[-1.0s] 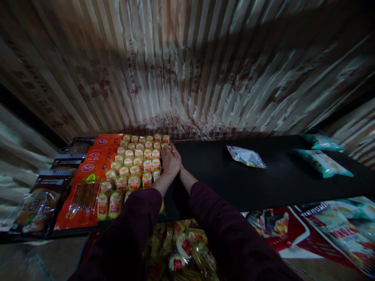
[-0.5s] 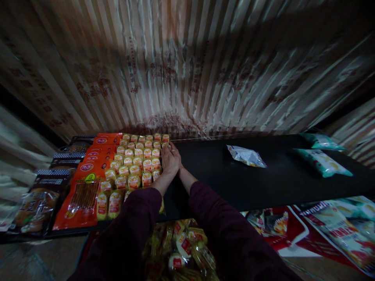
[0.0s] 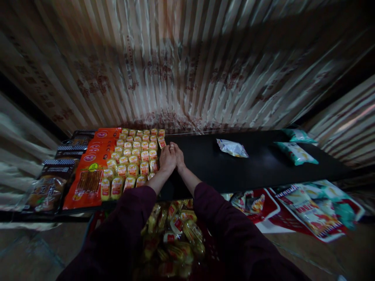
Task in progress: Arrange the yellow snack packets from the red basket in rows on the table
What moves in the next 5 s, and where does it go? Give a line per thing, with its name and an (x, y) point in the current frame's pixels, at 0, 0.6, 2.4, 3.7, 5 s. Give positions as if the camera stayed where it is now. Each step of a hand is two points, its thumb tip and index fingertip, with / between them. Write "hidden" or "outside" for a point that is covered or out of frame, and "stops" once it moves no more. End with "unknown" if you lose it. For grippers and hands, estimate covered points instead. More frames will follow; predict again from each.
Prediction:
yellow snack packet with red label: hidden hidden (166, 270) (167, 240) (165, 240)
left hand: (171, 148)/(172, 147) (170, 203)/(173, 195) (160, 260)/(163, 259) (163, 239)/(158, 230) (160, 238)/(157, 234)
right hand: (172, 148)/(169, 145) (172, 198)/(165, 192) (170, 253)/(168, 261) (173, 250)/(170, 234) (171, 251)/(169, 233)

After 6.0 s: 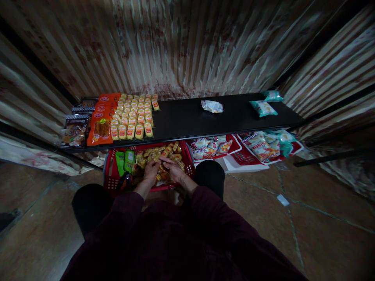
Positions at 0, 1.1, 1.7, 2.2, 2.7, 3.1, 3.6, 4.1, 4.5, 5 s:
yellow snack packet with red label: (159, 161) (157, 166) (158, 161) (160, 163) (160, 163) (162, 160) (166, 156) (165, 138) (164, 132) (163, 126)
left hand: (159, 163)/(159, 162) (157, 163)/(154, 163) (157, 164)/(156, 162) (157, 165)/(158, 162) (158, 167)/(156, 162) (162, 166)/(161, 160) (163, 160)/(164, 154) (162, 143)/(163, 137) (161, 138)/(163, 132) (160, 133)/(163, 127)
right hand: (163, 165)/(161, 159) (162, 166)/(157, 161) (161, 165)/(159, 161) (162, 167)/(160, 158) (161, 165)/(160, 159) (164, 163)/(162, 157) (168, 161)/(166, 153) (168, 144)/(167, 136) (167, 138)/(166, 131) (166, 133)/(165, 126)

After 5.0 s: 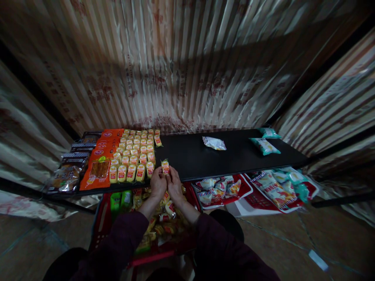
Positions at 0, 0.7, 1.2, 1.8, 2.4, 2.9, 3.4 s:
yellow snack packet with red label: (165, 167) (164, 159) (162, 153) (161, 147) (159, 144) stops
left hand: (162, 175)/(165, 168) (162, 164)/(163, 159) (162, 157)/(164, 155) (162, 150)/(163, 148) (163, 148)/(163, 144) (163, 148)/(161, 144) (162, 148)/(158, 143)
right hand: (168, 175)/(167, 166) (166, 166)/(166, 158) (164, 160)/(165, 153) (163, 154)/(163, 148) (162, 152)/(161, 145) (162, 152)/(160, 145) (162, 149)/(163, 143)

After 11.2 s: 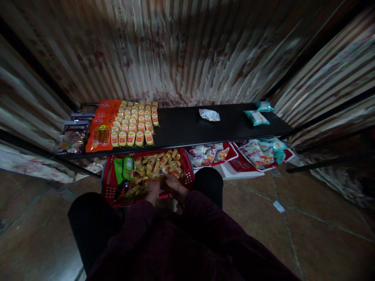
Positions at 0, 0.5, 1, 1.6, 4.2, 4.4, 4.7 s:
yellow snack packet with red label: hidden hidden hidden (158, 169) (159, 159) (159, 158) (159, 156)

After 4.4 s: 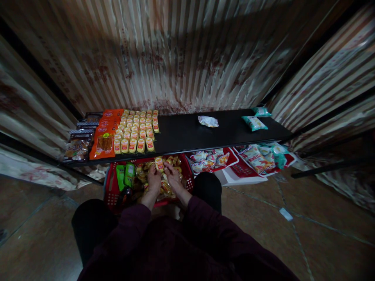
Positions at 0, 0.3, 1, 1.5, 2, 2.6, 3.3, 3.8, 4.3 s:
yellow snack packet with red label: (159, 165) (160, 162) (161, 155) (163, 140) (161, 131) (158, 130) stops
right hand: (164, 168)/(163, 163) (163, 167)/(162, 161) (165, 161)/(163, 155) (167, 146)/(166, 141) (162, 137)/(162, 133) (162, 135)/(161, 130) stops

